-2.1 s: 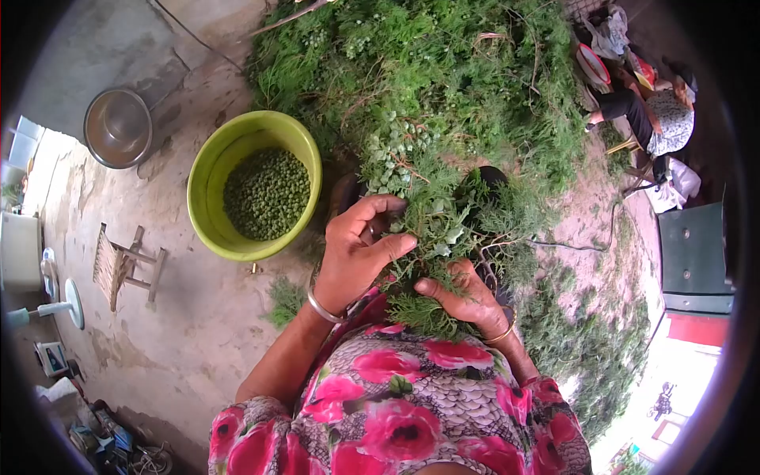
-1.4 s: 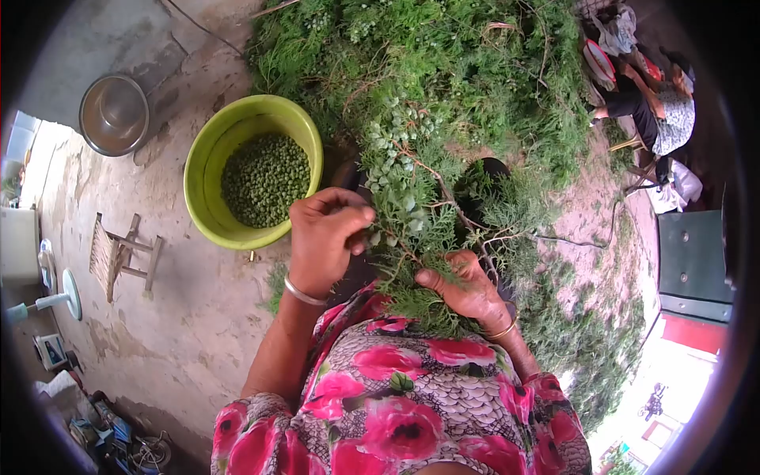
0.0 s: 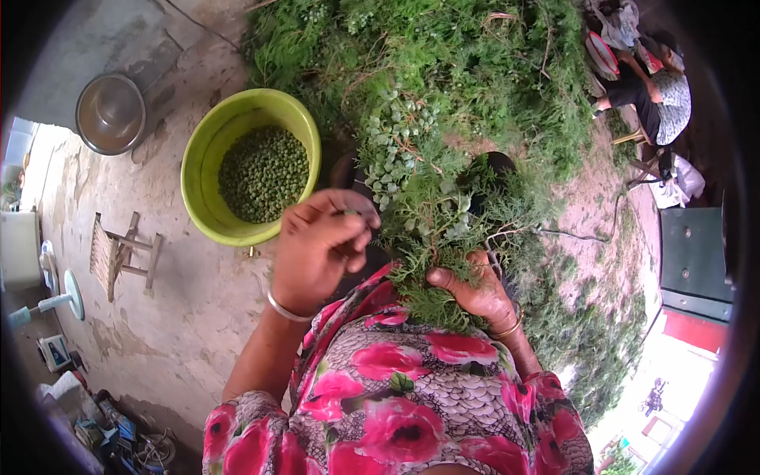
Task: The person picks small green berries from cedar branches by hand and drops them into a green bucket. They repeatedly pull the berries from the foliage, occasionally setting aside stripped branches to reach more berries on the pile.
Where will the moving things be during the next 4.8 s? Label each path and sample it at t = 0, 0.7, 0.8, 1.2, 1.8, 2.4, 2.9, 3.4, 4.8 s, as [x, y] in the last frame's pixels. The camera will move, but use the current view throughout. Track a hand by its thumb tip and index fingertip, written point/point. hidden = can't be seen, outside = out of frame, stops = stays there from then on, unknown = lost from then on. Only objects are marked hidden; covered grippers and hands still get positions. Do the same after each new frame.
handful of green berries: [347, 221] [336, 208] [339, 209] [288, 186] [233, 161] hidden hidden hidden hidden
left hand: [355, 211]/[363, 209] [328, 184]/[350, 182] [328, 189]/[351, 183] [418, 249]/[411, 246] [214, 141]/[182, 127] [395, 221]/[386, 210] [327, 183]/[341, 176] [376, 237]/[370, 225] [326, 191]/[356, 202]
right hand: [423, 281]/[430, 263] [432, 271]/[431, 258] [427, 271]/[428, 259] [415, 282]/[424, 272] [407, 284]/[437, 290] [421, 293]/[424, 288] [425, 294]/[401, 269] [429, 306]/[407, 286] [424, 292]/[405, 274]

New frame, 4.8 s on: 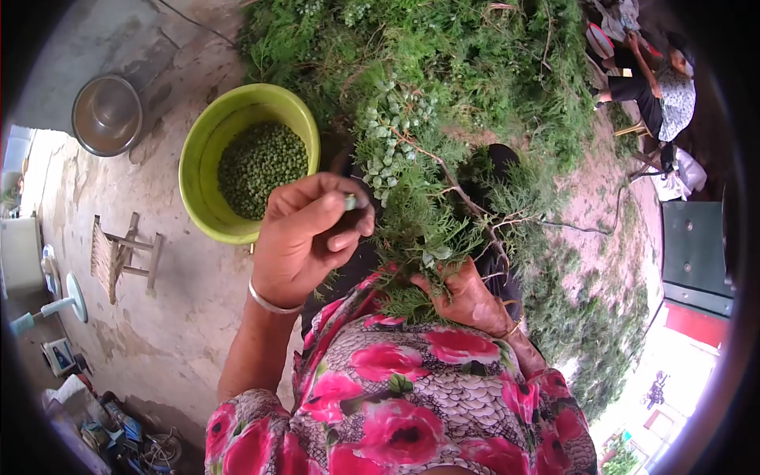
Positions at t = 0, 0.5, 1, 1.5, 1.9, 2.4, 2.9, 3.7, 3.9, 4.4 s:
handful of green berries: [349, 207] [345, 208] [342, 210] [339, 211] [353, 242] [404, 242] [375, 242] [307, 204] [290, 195] [249, 172]
left hand: [322, 189]/[354, 199] [426, 217]/[419, 208] [387, 234]/[379, 226] [343, 191]/[357, 171] [386, 253]/[388, 224] [402, 263]/[414, 222] [381, 254]/[387, 239] [297, 220]/[292, 191] [409, 262]/[419, 246] [227, 172]/[256, 161]
right hand: [427, 290]/[407, 271] [432, 293]/[411, 279] [433, 288]/[432, 287] [427, 294]/[407, 275] [421, 286]/[429, 281] [425, 287]/[427, 280] [428, 280]/[426, 275] [429, 286]/[426, 276] [417, 286]/[421, 278] [453, 263]/[453, 247]

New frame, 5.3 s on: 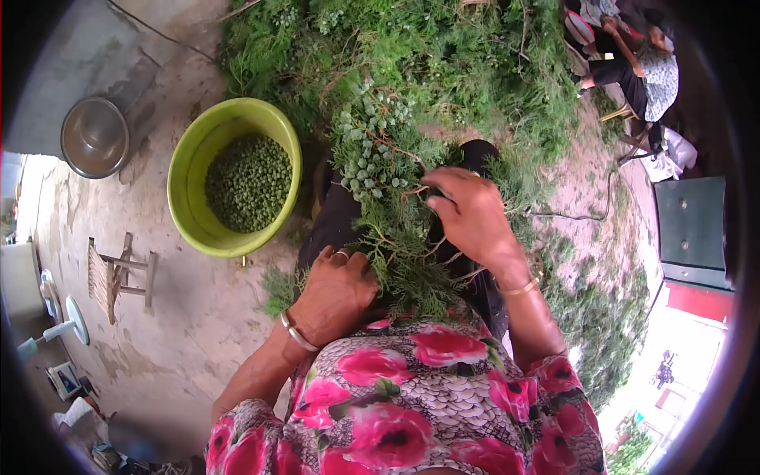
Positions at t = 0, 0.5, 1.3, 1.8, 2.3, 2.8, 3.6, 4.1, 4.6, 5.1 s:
cedar branch with green berries: [416, 196] [424, 189] [418, 196] [421, 201] [422, 196] [427, 190] [438, 164] [457, 178] [450, 174] [445, 173]
left hand: [373, 304]/[373, 275] [361, 288]/[355, 270] [342, 283]/[334, 276] [334, 287]/[333, 279] [329, 288]/[325, 280] [204, 224]/[195, 214] [441, 229]/[449, 205] [419, 254]/[434, 223] [439, 184]/[434, 185] [383, 187]/[384, 180]
right hand: [429, 205]/[427, 174] [429, 170]/[423, 170] [443, 205]/[448, 210] [435, 209]/[443, 198] [430, 202]/[436, 189] [429, 207]/[425, 197] [435, 198]/[432, 192] [460, 195]/[445, 198] [455, 200]/[450, 205] [453, 202]/[447, 199]

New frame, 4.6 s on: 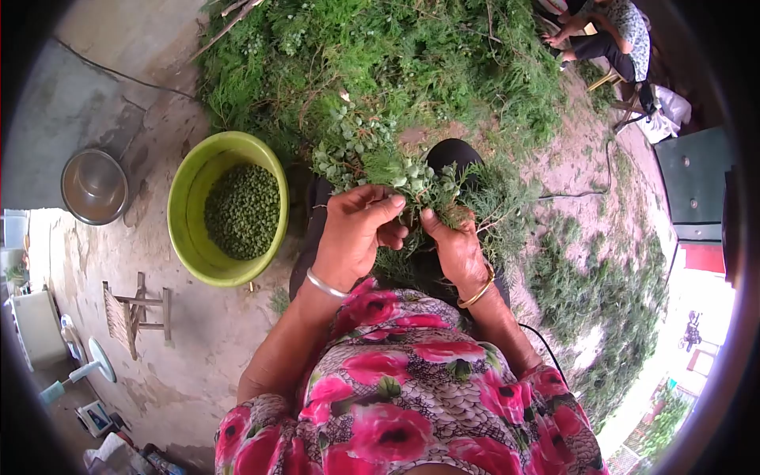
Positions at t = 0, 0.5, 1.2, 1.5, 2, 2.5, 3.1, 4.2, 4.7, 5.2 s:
cedar branch with green berries: [413, 184] [409, 182] [396, 186] [392, 186] [392, 184] [386, 185] stops
handful of green berries: hidden hidden hidden hidden [322, 260] [335, 228] [346, 244] hidden hidden hidden
left hand: [396, 199]/[393, 200] [345, 209]/[345, 202] [378, 231]/[383, 226] [368, 224]/[370, 222] [325, 255]/[339, 244] [363, 221]/[348, 216] [343, 232]/[342, 230] [358, 228]/[358, 232] [332, 218]/[338, 216] [358, 207]/[351, 214]
right hand: [420, 210]/[419, 215] [422, 211]/[417, 208] [404, 225]/[403, 215] [403, 228]/[401, 217] [403, 229]/[408, 219] [405, 233]/[399, 221] [403, 235]/[398, 223] [404, 235]/[402, 227] [404, 236]/[411, 230] [402, 237]/[401, 227]

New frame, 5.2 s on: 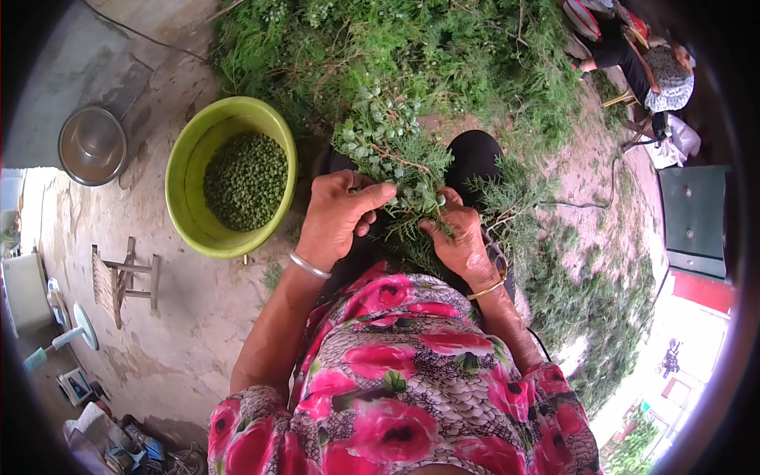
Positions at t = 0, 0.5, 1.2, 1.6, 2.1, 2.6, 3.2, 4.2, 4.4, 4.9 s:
left hand: [387, 185]/[378, 192] [308, 178]/[310, 177] [402, 200]/[399, 201] [390, 208]/[388, 204] [207, 156]/[194, 133] [405, 215]/[411, 203] [375, 212]/[375, 197] [408, 214]/[403, 200] [407, 219]/[402, 209] [383, 192]/[386, 182]

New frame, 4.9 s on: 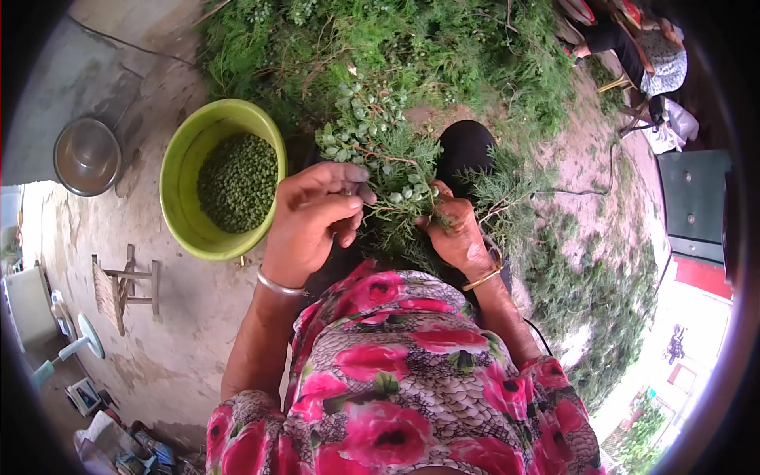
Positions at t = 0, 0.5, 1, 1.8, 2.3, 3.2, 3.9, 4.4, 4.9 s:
handful of green berries: hidden hidden [335, 220] [375, 227] [220, 165] hidden hidden hidden hidden
left hand: [361, 190]/[365, 178] [399, 209]/[386, 203] [348, 202]/[351, 190] [378, 204]/[381, 201] [183, 172]/[170, 155] [357, 196]/[360, 203] [394, 200]/[398, 199] [407, 185]/[395, 207] [393, 221]/[390, 216]
right hand: [416, 221]/[420, 215] [416, 222]/[418, 216] [415, 221]/[423, 214] [410, 218]/[412, 209] [406, 211]/[416, 202] [414, 214]/[414, 201] [412, 215]/[421, 204] [420, 219]/[407, 201] [420, 224]/[404, 200]

